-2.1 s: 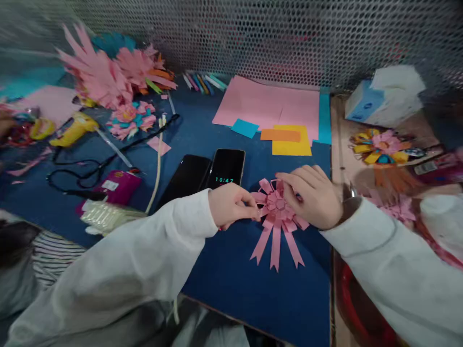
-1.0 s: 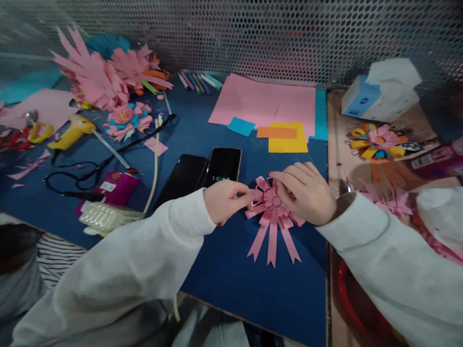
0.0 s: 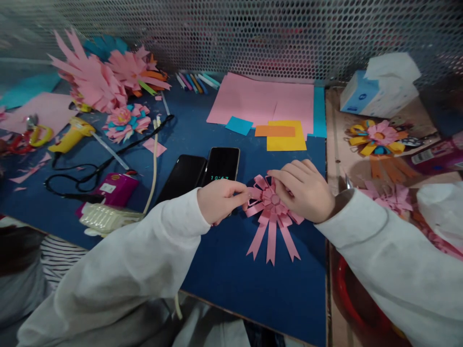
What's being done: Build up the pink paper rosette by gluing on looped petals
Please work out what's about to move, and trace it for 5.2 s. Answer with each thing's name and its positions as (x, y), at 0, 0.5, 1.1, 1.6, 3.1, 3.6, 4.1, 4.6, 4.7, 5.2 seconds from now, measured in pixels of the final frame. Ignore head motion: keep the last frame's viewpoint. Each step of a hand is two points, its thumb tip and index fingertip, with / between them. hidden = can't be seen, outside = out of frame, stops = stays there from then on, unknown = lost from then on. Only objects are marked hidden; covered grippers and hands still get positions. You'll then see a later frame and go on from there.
thin pink paper loop: (252, 200) (253, 200) (251, 197) (252, 195) (255, 187) hidden hidden hidden hidden (254, 202)
left hand: (251, 195)/(246, 211) (251, 193)/(246, 208) (251, 194)/(247, 211) (252, 190)/(246, 208) (251, 185)/(249, 186) (246, 191)/(241, 197) (246, 195)/(242, 200) (251, 197)/(245, 202) (249, 197)/(243, 202) (252, 200)/(245, 204)
right hand: (277, 181)/(269, 177) (277, 185)/(267, 184) (276, 199)/(262, 200) (268, 202)/(265, 194) (267, 192)/(269, 193) (277, 201)/(264, 202) (277, 201)/(267, 203) (276, 198)/(264, 202) (277, 199)/(263, 202) (290, 189)/(285, 186)

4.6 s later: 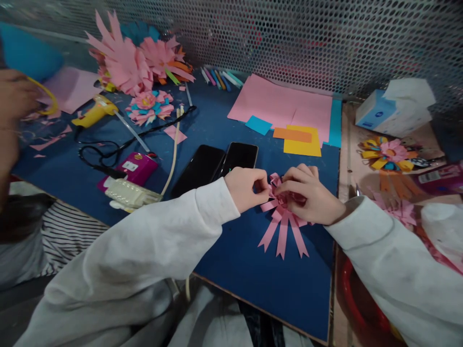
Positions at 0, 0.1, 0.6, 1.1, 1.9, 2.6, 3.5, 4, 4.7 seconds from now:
right hand: (290, 196)/(278, 198) (290, 197)/(277, 198) (308, 188)/(303, 185) (285, 211)/(287, 202) (288, 210)/(291, 204) (287, 211)/(290, 209) (286, 209)/(288, 206) stops

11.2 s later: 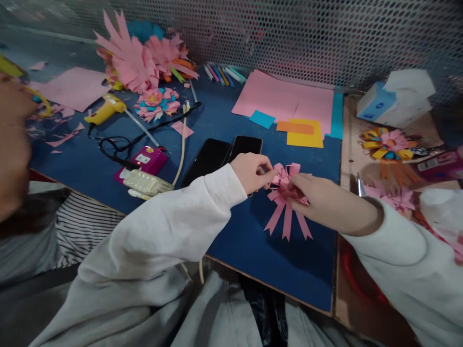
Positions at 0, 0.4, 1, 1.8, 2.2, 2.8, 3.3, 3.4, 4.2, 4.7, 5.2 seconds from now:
thin pink paper loop: hidden (272, 183) (271, 187) hidden hidden hidden hidden hidden (268, 166) (267, 156) (267, 153)
left hand: (278, 173)/(272, 179) (273, 178)/(263, 182) (276, 200)/(257, 189) (273, 198)/(259, 189) (267, 195)/(261, 189) (266, 197)/(260, 190) (270, 182)/(258, 186) (271, 182)/(260, 184) (262, 163)/(252, 167) (264, 152)/(260, 143) (280, 171)/(271, 172)
right hand: (288, 195)/(292, 195) (331, 163)/(331, 167) (321, 193)/(327, 193) (318, 195)/(329, 201) (317, 192)/(328, 198) (314, 194)/(326, 198) (317, 192)/(327, 196) (319, 187)/(323, 188) (298, 166)/(294, 165) (298, 160)/(292, 160) (290, 166)/(288, 166)

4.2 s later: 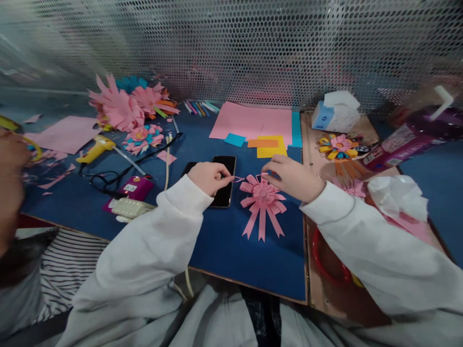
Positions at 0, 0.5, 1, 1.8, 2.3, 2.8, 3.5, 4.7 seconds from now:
thin pink paper loop: (239, 179) (240, 171) (240, 168) stops
thin pink paper loop: (260, 177) (260, 177) (259, 177) (269, 162) (269, 167) stops
left hand: (234, 177)/(227, 182) (237, 167)/(234, 161) (252, 182)/(245, 184) (240, 162)/(235, 165) (242, 164)/(240, 160) (253, 187)/(252, 182) (265, 206)/(258, 187) (266, 197)/(257, 184)
right hand: (263, 175)/(263, 175) (264, 170)/(261, 171) (260, 176)/(259, 176) (272, 157)/(270, 160) (269, 163)/(269, 163) (278, 159)/(276, 165) (278, 160)/(278, 165) (282, 156)/(280, 161)

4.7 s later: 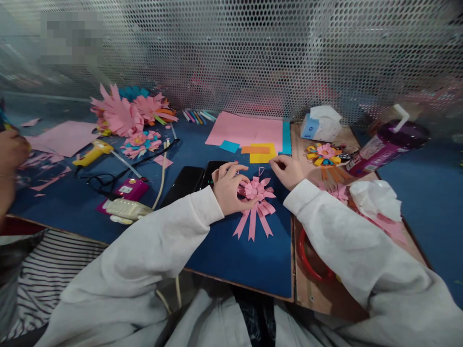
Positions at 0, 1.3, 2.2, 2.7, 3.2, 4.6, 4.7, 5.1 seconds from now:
pink paper flower with two pointed leaves: (251, 190) hidden (70, 29) (332, 100) (313, 129) (227, 170) hidden hidden
yellow hot glue gun: (95, 152) hidden (81, 74) (297, 131) (300, 167) (312, 184) (315, 184) (319, 185)
right hand: (271, 161)/(270, 166) (256, 168)/(255, 161) (260, 164)/(254, 159) unknown

